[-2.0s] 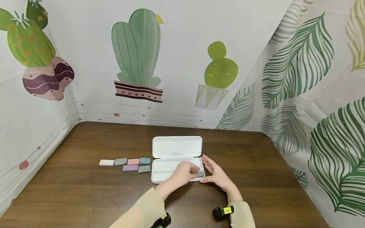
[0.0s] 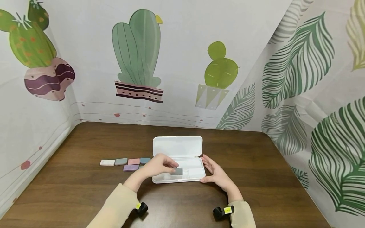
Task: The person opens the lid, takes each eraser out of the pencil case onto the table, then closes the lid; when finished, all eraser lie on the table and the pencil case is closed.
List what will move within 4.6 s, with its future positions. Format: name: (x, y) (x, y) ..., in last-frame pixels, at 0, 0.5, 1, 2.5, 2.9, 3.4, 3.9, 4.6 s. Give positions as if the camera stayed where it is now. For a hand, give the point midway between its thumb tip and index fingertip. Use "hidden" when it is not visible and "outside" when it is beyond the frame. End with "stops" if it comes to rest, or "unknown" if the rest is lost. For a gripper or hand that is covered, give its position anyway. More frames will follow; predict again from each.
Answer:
gray eraser: (177, 171) (154, 169) (136, 167) (116, 170) stops
left hand: (177, 170) (155, 168) (138, 166) (116, 169) (116, 169) (116, 168) (116, 166) (128, 152)

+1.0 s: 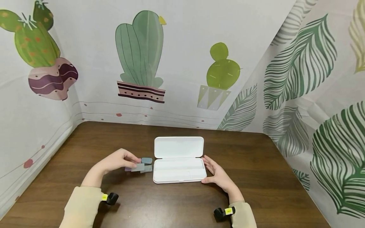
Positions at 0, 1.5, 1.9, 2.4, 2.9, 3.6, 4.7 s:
gray eraser: (138, 167) (118, 170) stops
left hand: (139, 165) (117, 169) (117, 169) (118, 168) (118, 166) (129, 152) (157, 140)

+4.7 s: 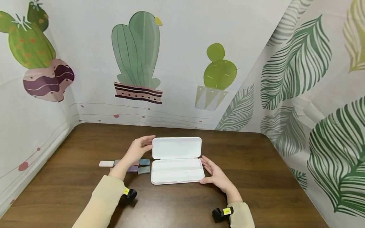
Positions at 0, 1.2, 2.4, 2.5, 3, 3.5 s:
white pencil case with hinged lid: (177, 161) (178, 164) (179, 168) stops
left hand: (154, 141) (157, 152) (159, 163) (158, 163) (159, 166) (160, 167)

